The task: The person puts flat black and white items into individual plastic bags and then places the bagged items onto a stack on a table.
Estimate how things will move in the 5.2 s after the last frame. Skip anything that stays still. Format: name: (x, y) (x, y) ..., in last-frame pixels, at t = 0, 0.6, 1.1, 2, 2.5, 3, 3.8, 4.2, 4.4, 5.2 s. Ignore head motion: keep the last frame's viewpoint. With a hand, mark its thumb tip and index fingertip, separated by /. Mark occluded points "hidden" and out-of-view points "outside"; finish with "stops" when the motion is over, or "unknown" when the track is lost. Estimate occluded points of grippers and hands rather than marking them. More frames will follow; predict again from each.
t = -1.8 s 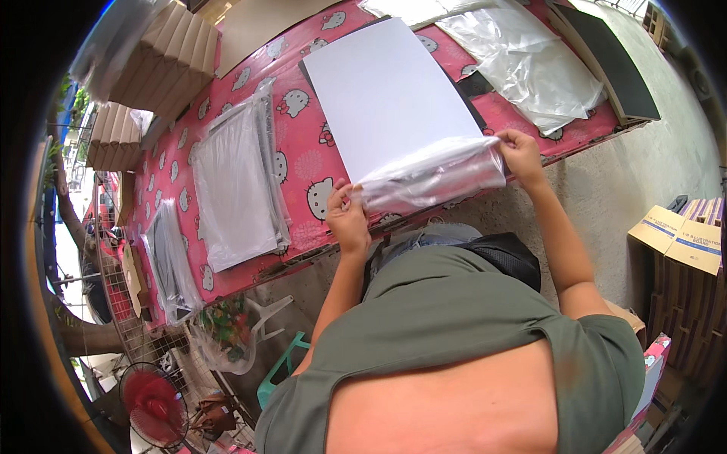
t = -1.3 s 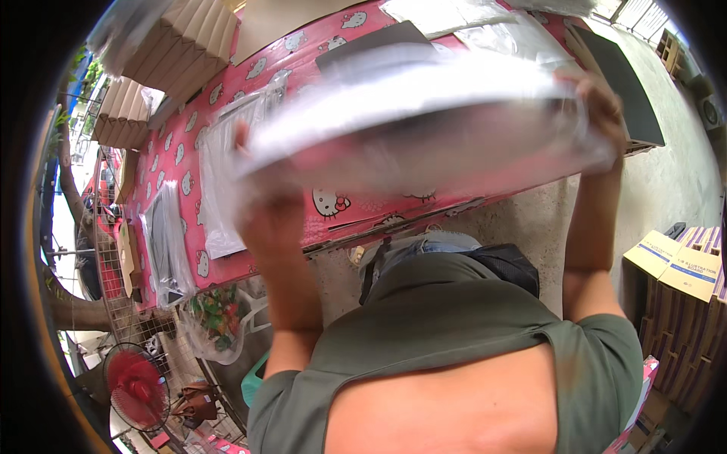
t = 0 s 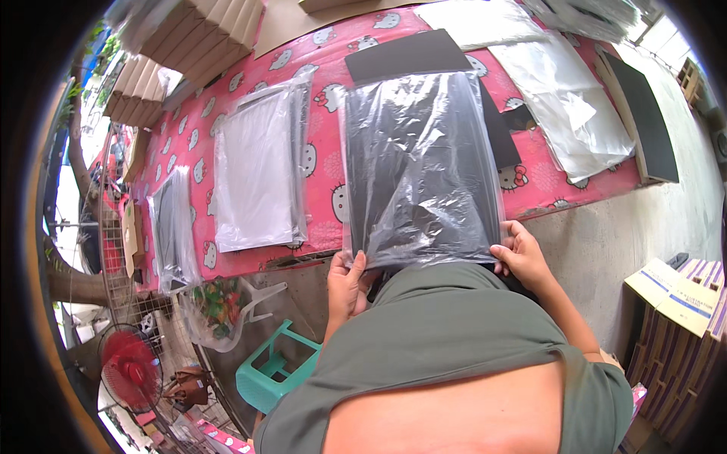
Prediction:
black and white board: (420, 170) (249, 170) (275, 161) stops
clear plastic bag: (420, 170) (250, 165) (278, 156) stops
clear plastic bag: hidden (571, 101) (492, 103) (482, 215) (396, 138) (477, 151) (526, 202) (422, 261) (443, 240) (477, 201)
clear plastic bag: hidden hidden hidden (485, 204) (695, 165) (634, 144) stops
left hand: (360, 251)/(358, 251) (197, 232)/(202, 231) (353, 197)/(312, 145) (386, 175)/(394, 187) (295, 164)/(315, 154) (366, 187)/(371, 186) (407, 227)/(406, 213) (324, 247)/(352, 230) (259, 250)/(290, 233) (317, 202)/(360, 176)
right hand: (492, 247)/(496, 229) (563, 122)/(570, 118) (460, 156)/(455, 153) (500, 149)/(498, 154) (648, 138)/(644, 130) (435, 197)/(438, 173) (435, 193)/(444, 194) (485, 241)/(473, 232) (501, 227)/(483, 222) (532, 189)/(510, 183)

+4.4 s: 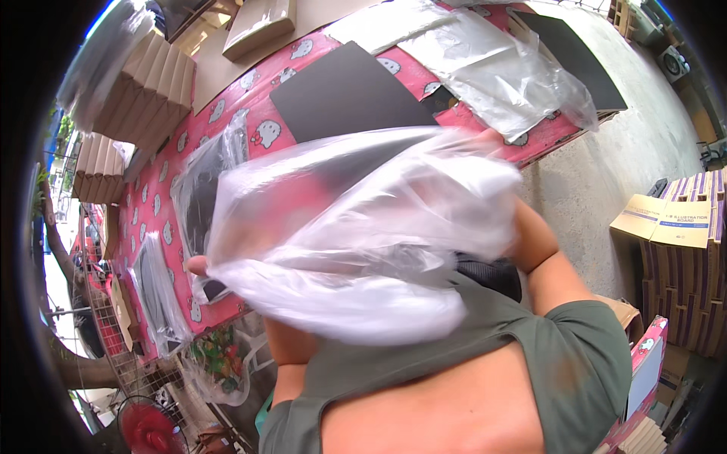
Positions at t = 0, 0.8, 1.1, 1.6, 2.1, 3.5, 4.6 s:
black and white board: (350, 102) (350, 102) (350, 102) (350, 102) (355, 118) (294, 71) (320, 144)
clear plastic bag: (363, 233) (401, 188) (396, 208) (433, 188) (390, 180) (251, 33) (323, 139)
left hand: (211, 286)/(230, 264) (260, 235)/(294, 201) (334, 228)/(334, 197) (358, 250)/(362, 251) (330, 202)/(333, 203) (144, 100)/(143, 88) (267, 204)/(276, 200)
right hand: (429, 204)/(412, 206) (451, 157)/(430, 161) (465, 169)/(442, 166) (496, 138)/(478, 130) (441, 143)/(447, 135) outside (480, 142)/(476, 148)

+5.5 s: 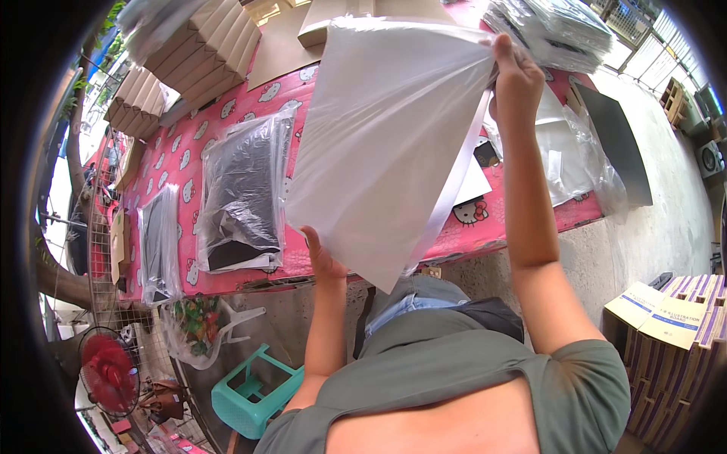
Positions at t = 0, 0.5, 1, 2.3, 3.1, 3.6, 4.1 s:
black and white board: (386, 142) (395, 137) (358, 136) (298, 87) (254, 186) (244, 191) (243, 191)
clear plastic bag: (392, 136) (399, 131) (360, 135) (301, 85) (255, 182) (244, 190) (243, 191)
clear plastic bag: (593, 159) (593, 159) (593, 159) (593, 159) (593, 159) (593, 159) (594, 174)
left hand: (301, 227)/(330, 203) (299, 218)/(318, 199) (294, 227)/(292, 207) (249, 230)/(211, 216) (251, 254)/(227, 249) (242, 258)/(226, 256) (429, 163)/(416, 140)
right hand: (502, 37)/(483, 46) (549, 43)/(514, 53) (445, 96)/(454, 90) (296, 118)/(308, 96) (272, 207)/(281, 200) (396, 183)/(404, 183) (606, 206)/(613, 207)

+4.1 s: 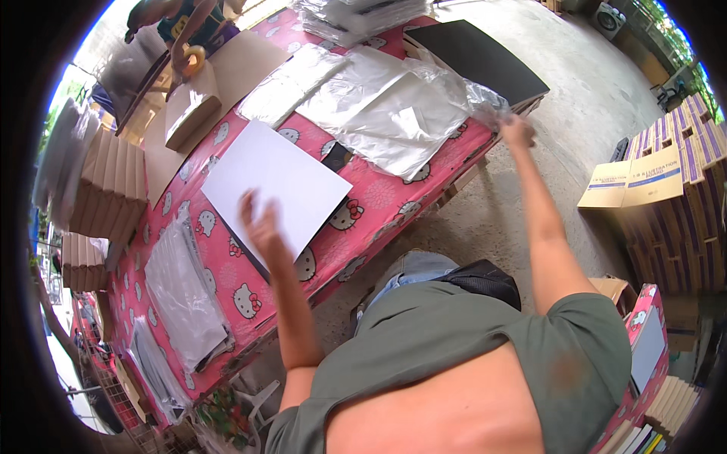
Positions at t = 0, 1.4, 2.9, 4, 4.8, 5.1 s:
clear plastic bag: (471, 100) (241, 306) (337, 214) (311, 251) (312, 268) (339, 320)
black and white board: (276, 191) (276, 191) (276, 191) (272, 199) (265, 215) (298, 260)
left hand: (274, 202)/(255, 191) (206, 323)/(185, 308) (303, 305)/(300, 294) (266, 280)/(262, 278) (271, 291)/(266, 288) (289, 354)/(286, 348)
right hand: (499, 121)/(508, 117) (239, 256)/(251, 252) (353, 133)/(341, 145) (348, 194)/(344, 188) (347, 205)/(342, 197) (396, 266)/(383, 245)

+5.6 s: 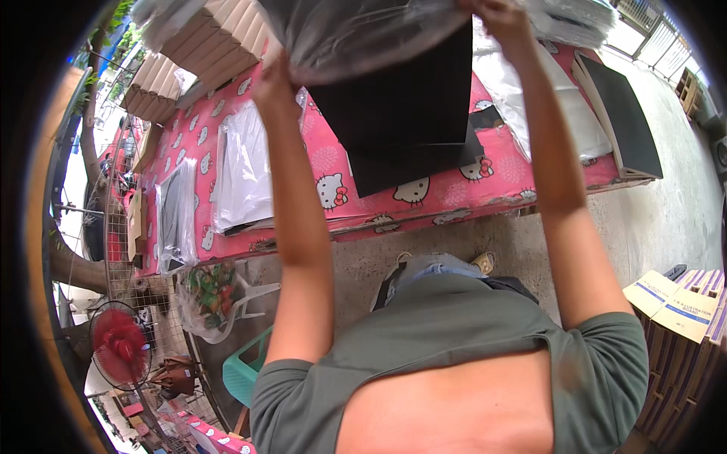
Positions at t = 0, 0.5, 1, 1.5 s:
clear plastic bag: (369, 34) (382, 114) (392, 176) (373, 182)
black and white board: (386, 85) (394, 124) (392, 195) (373, 185)
left hand: (280, 52)/(287, 57) (337, 170)/(334, 167) (335, 256)/(328, 247) (303, 243)/(300, 243)
right hand: (472, 11)/(472, 8) (453, 169)/(457, 159) (474, 200)/(466, 176) (442, 225)/(448, 208)

